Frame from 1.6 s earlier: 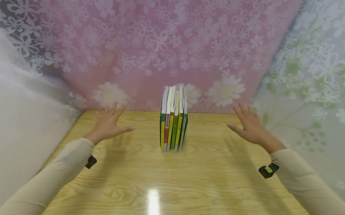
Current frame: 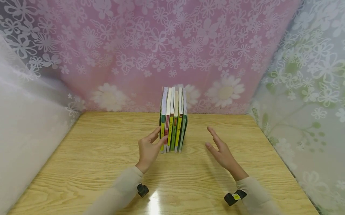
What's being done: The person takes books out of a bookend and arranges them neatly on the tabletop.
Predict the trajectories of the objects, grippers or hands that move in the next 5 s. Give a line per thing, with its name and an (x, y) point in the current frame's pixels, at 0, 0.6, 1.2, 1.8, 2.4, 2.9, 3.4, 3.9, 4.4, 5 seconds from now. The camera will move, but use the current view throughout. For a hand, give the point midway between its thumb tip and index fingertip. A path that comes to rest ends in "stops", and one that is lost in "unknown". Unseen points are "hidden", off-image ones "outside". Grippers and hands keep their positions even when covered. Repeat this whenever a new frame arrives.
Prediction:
yellow book with horse illustration: (163, 121) (163, 121) (164, 120) (163, 123) (163, 124) (163, 127) (161, 130) (157, 140) (148, 148) (155, 158)
left hand: (168, 131) (168, 130) (168, 130) (169, 133) (167, 132) (168, 134) (168, 138) (160, 151) (146, 155) (148, 163)
right hand: (210, 135) (205, 137) (205, 137) (206, 139) (204, 138) (206, 140) stops

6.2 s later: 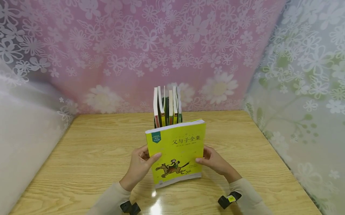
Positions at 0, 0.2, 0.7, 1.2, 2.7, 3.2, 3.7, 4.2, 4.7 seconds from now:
yellow book with horse illustration: (177, 153) (179, 152) (183, 153) (188, 153) (215, 138) (220, 132) (217, 134) (218, 135) (219, 136)
left hand: (166, 148) (169, 146) (174, 144) (179, 145) (160, 137) (158, 134) (160, 132) (163, 133) (163, 133)
right hand: (195, 152) (197, 153) (200, 153) (204, 153) (230, 139) (233, 131) (230, 133) (232, 137) (234, 141)

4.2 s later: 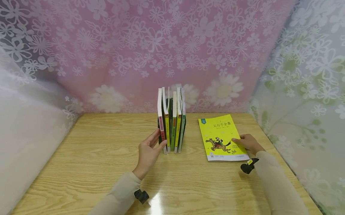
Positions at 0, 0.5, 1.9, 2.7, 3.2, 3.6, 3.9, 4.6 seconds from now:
white and red JINGDIAN book: (161, 121) (161, 121) (161, 121) (162, 121) (163, 126) (161, 127) (161, 127) (162, 130)
left hand: (166, 134) (167, 134) (168, 132) (169, 132) (169, 139) (169, 138) (168, 136) (169, 141)
right hand: (236, 140) (238, 144) (239, 135) (227, 136) (217, 141) (213, 146) (212, 146) (210, 147)

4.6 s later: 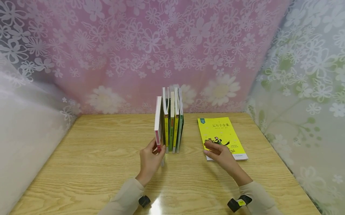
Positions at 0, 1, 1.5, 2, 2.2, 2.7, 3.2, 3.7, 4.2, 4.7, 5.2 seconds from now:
white and red JINGDIAN book: (160, 130) (152, 139) (144, 144) (141, 149) (140, 152) (145, 155) (154, 155) (166, 152) (175, 150) (178, 150) (185, 151)
left hand: (167, 141) (153, 153) (140, 155) (134, 158) (133, 160) (136, 164) (143, 161) (155, 155) (163, 152) (167, 149) (172, 148)
right hand: (208, 147) (206, 145) (202, 146) (199, 147) (198, 148) (195, 149) (192, 151) (191, 154) (194, 155) (198, 155) (204, 155)

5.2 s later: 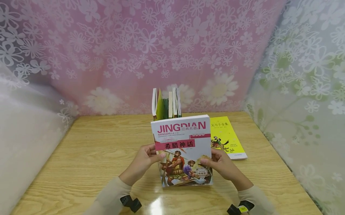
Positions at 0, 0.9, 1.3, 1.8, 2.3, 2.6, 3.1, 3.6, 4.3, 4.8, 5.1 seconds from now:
white and red JINGDIAN book: (183, 151) (210, 139) (220, 130) (223, 130) (223, 133) (220, 134) (219, 136) stops
left hand: (170, 149) (159, 143) (156, 142) (157, 143) (158, 144) (159, 144) (163, 143) stops
right hand: (203, 155) (227, 143) (238, 133) (239, 129) (238, 128) (234, 131) (233, 134) (235, 133) (236, 138) stops

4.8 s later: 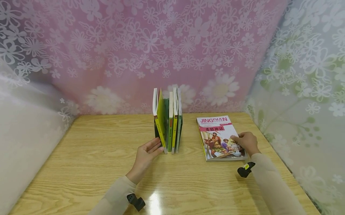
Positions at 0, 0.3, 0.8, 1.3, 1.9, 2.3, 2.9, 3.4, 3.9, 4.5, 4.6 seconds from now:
yellow book with brown spine label: (158, 121) (158, 121) (158, 121) (158, 121) (158, 121) (160, 121) (158, 121) (158, 126) stops
right hand: (236, 137) (236, 139) (238, 138) (240, 137) (239, 134) (234, 134) (224, 137) (216, 140) stops

